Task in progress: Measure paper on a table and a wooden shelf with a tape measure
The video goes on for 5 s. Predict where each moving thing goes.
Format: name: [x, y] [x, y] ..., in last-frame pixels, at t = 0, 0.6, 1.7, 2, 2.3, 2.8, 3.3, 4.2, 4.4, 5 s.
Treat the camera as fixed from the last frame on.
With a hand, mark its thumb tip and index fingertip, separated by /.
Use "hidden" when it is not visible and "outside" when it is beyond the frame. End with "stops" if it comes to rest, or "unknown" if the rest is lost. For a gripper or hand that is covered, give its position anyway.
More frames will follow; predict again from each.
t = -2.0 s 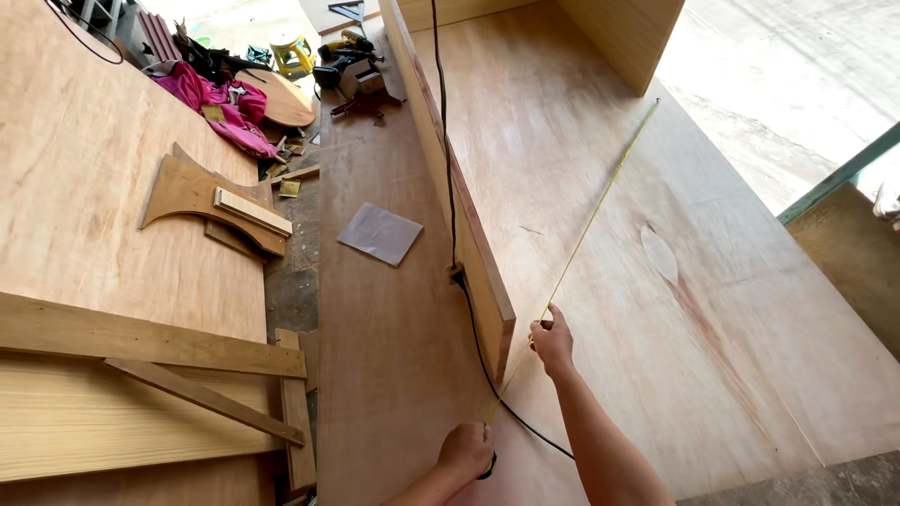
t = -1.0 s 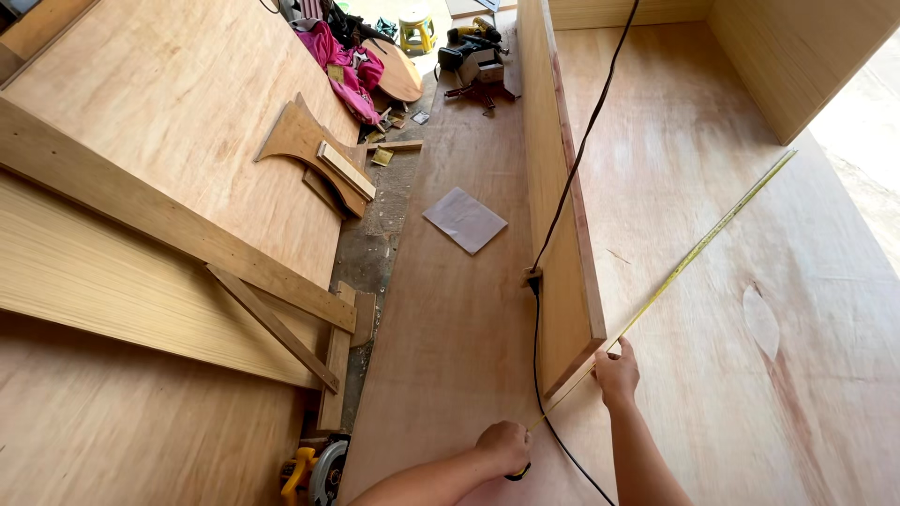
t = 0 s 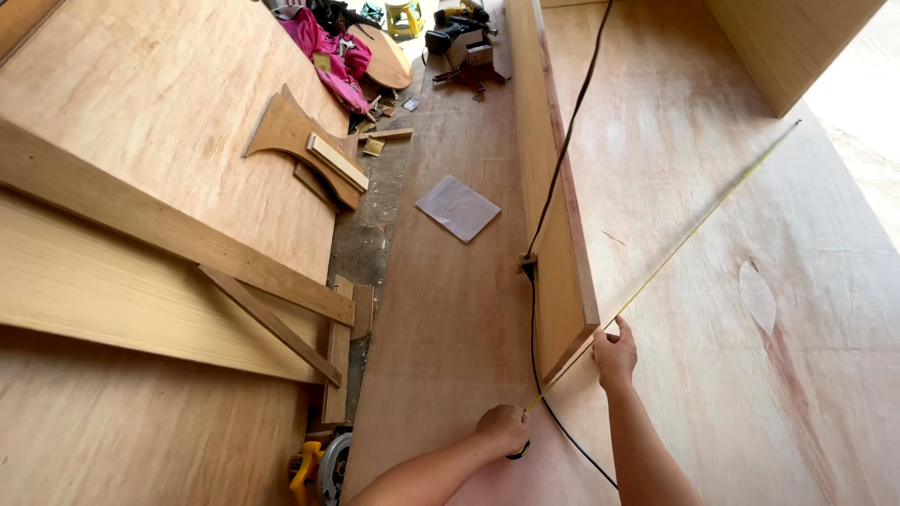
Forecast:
left hand: [524, 414]/[517, 431] [531, 410]/[523, 428] [530, 407]/[522, 422] [533, 409]/[526, 421] [532, 410]/[525, 416] stops
right hand: [599, 330]/[617, 315] [603, 323]/[622, 309] [604, 351]/[628, 347] [607, 401]/[634, 396] [571, 444]/[583, 430] [556, 468]/[561, 454] [559, 472]/[562, 458] stops

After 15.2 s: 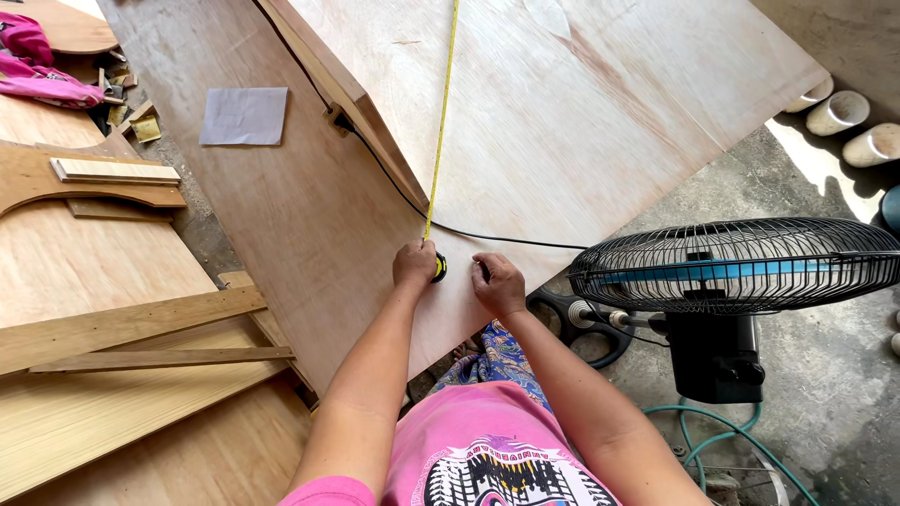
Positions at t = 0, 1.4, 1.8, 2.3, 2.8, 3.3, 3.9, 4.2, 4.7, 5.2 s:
right hand: [477, 266]/[473, 259] [477, 267]/[473, 259] [478, 267]/[474, 259] [477, 268]/[474, 259] [478, 268]/[475, 259] [478, 267]/[474, 259] [453, 252]/[450, 239] [448, 245]/[437, 218] stops

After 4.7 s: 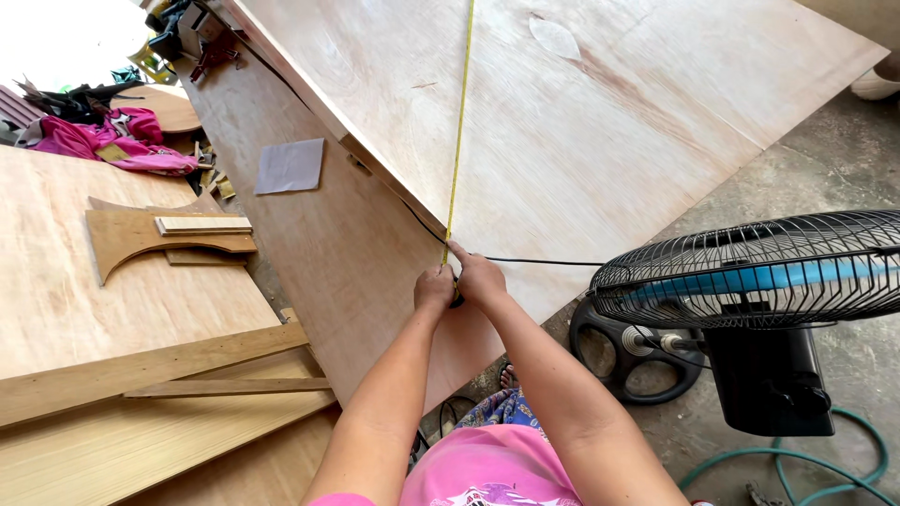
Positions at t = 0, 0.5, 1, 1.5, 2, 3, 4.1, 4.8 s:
yellow and black tape measure: [454, 292] [452, 294] [453, 294] [460, 294] [457, 295] [441, 354] [460, 341] [454, 311]
left hand: [451, 268]/[453, 281] [449, 268]/[450, 280] [449, 268]/[450, 279] [451, 271]/[456, 275] [446, 270]/[455, 278] [445, 325]/[454, 338] [445, 315]/[449, 326] [441, 286]/[443, 296]
right hand: [467, 270]/[452, 244] [468, 274]/[450, 246] [470, 273]/[452, 247] [459, 264]/[456, 252] [446, 256]/[455, 258] [452, 223]/[454, 222] [492, 279]/[496, 257] [498, 290]/[498, 272]

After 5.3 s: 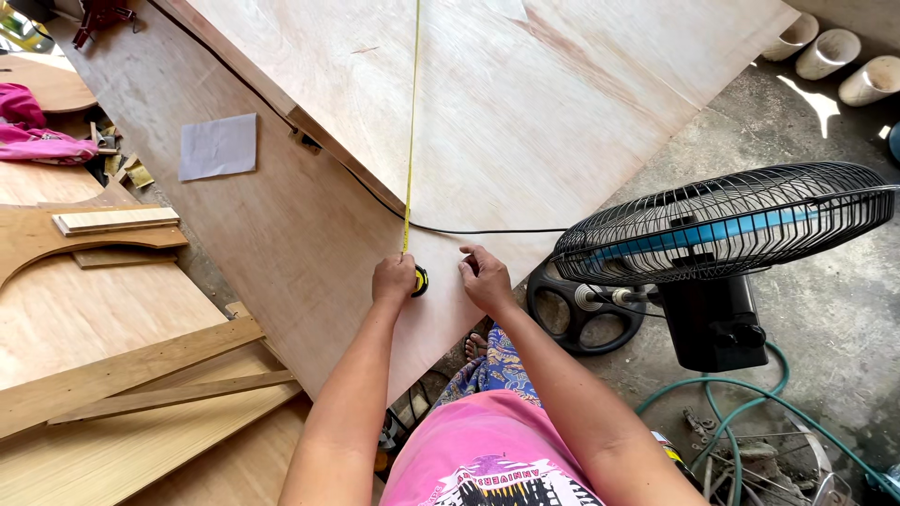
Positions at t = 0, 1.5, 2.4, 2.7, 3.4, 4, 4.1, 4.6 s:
yellow and black tape measure: [419, 280] [425, 273] [441, 285] [413, 316] [324, 471] [363, 473] [366, 499] outside
black power cord with plug: [308, 141] [314, 145] [374, 233] [375, 221] [376, 211] [366, 200] [350, 199] [350, 199]
left hand: [407, 257]/[411, 267] [413, 249]/[415, 260] [425, 258]/[435, 267] [391, 272]/[400, 282] [337, 412]/[316, 447] [358, 438]/[373, 446] [359, 471]/[368, 470] outside
right hand: [463, 264]/[460, 249] [443, 260]/[438, 240] [445, 343]/[451, 338] [469, 313]/[459, 305] [457, 305]/[456, 302] [458, 299]/[450, 276] [462, 275]/[447, 246] [432, 253]/[426, 259]

